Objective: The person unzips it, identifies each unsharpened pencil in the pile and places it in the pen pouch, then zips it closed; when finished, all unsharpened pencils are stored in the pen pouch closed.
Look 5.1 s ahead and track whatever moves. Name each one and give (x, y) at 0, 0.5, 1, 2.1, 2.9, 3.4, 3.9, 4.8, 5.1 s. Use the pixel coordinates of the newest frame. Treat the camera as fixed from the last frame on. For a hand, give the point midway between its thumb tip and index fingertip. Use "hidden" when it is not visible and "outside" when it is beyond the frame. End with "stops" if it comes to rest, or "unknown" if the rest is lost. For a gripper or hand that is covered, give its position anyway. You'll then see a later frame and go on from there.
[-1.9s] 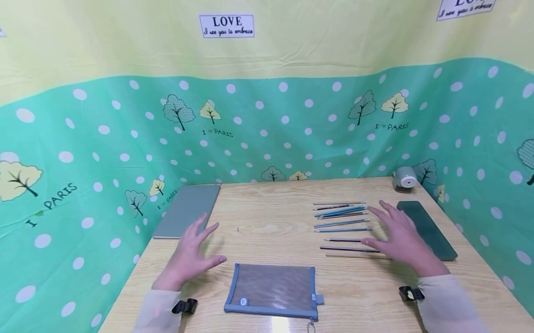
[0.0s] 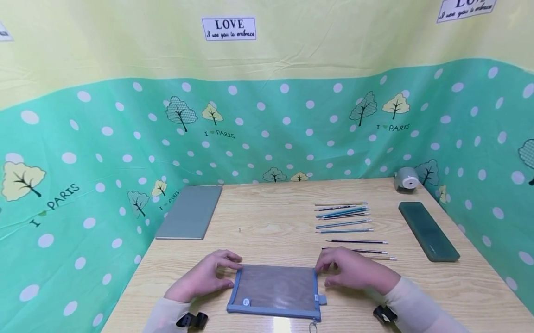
blue mesh zipper pen pouch: (275, 290) (277, 288) (274, 268) (272, 265) (268, 256) (264, 256) (261, 254) (267, 243) (265, 241)
left hand: (234, 280) (236, 276) (233, 263) (231, 265) (229, 262) (229, 259) (227, 252) (252, 243) (270, 246)
right hand: (318, 282) (316, 283) (314, 277) (310, 269) (308, 255) (305, 255) (296, 252) (296, 244) (296, 243)

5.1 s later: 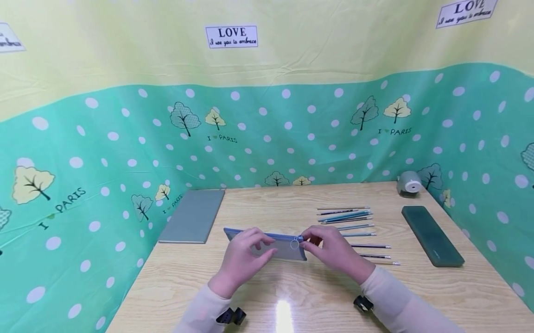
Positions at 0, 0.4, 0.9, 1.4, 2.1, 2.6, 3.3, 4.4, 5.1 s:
blue mesh zipper pen pouch: (267, 244) (265, 244) (263, 245) (264, 245) (270, 244) (274, 241) (273, 243) (274, 254) (275, 258)
left hand: (271, 249) (284, 252) (285, 252) (276, 249) (237, 244) (218, 242) (216, 247) (220, 277) (225, 278)
right hand: (298, 246) (296, 247) (294, 250) (299, 249) (306, 243) (310, 240) (310, 247) (313, 259) (313, 264)

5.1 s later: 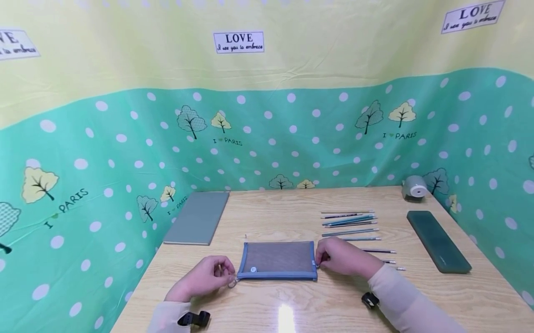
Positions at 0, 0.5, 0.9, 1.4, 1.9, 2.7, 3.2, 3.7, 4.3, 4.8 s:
blue mesh zipper pen pouch: (279, 260) (280, 260) (280, 260) (279, 260) (279, 259) (273, 253) (268, 250) stops
left hand: (229, 280) (246, 274) (249, 279) (249, 274) (247, 269) (243, 261) (236, 254) stops
right hand: (317, 267) (321, 254) (329, 240) (335, 233) (339, 229) (351, 208) (356, 204) (356, 208) (360, 210) (360, 212)

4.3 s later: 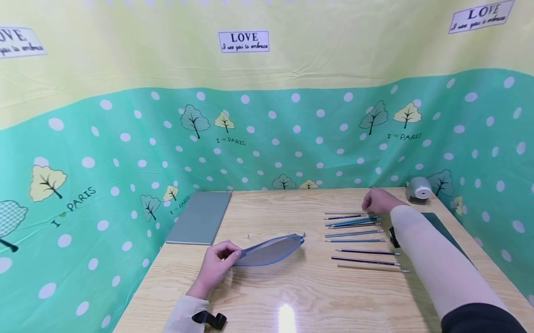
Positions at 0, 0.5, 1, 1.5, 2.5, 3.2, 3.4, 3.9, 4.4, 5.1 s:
tan wooden unsharpened pencil: (349, 214) (349, 211) (344, 201) (328, 195) (307, 213) (296, 227) (292, 231) (286, 239) (278, 248) (270, 253)
right hand: (364, 211) (364, 213) (360, 204) (347, 199) (329, 210) (320, 218) (317, 220) (309, 227) (296, 238) (282, 250)

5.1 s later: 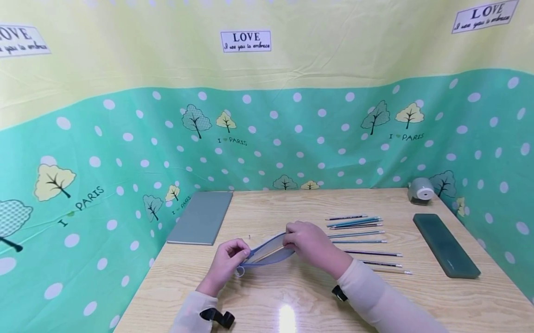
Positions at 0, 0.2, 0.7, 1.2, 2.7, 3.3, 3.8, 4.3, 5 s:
right hand: (283, 250) (283, 250) (285, 246) (286, 244) (345, 197) (356, 199) (363, 214) (372, 216) (375, 219)

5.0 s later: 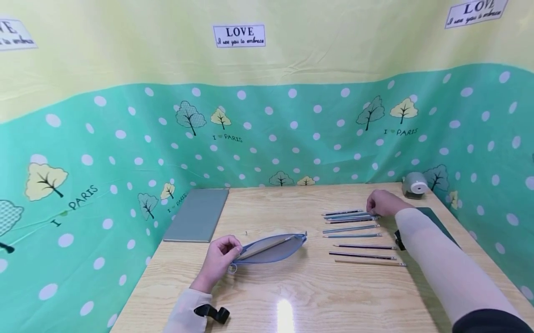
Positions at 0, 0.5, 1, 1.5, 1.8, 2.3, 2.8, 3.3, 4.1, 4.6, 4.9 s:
teal unsharpened pencil: (349, 216) (347, 212) (340, 197) (338, 190) (330, 193) (321, 201) (305, 218) (289, 235) (277, 247) (273, 250) (272, 250)
right hand: (370, 214) (371, 210) (364, 199) (360, 196) (359, 196) (349, 200) (332, 212) (316, 226) (299, 240) (293, 245) (290, 246)

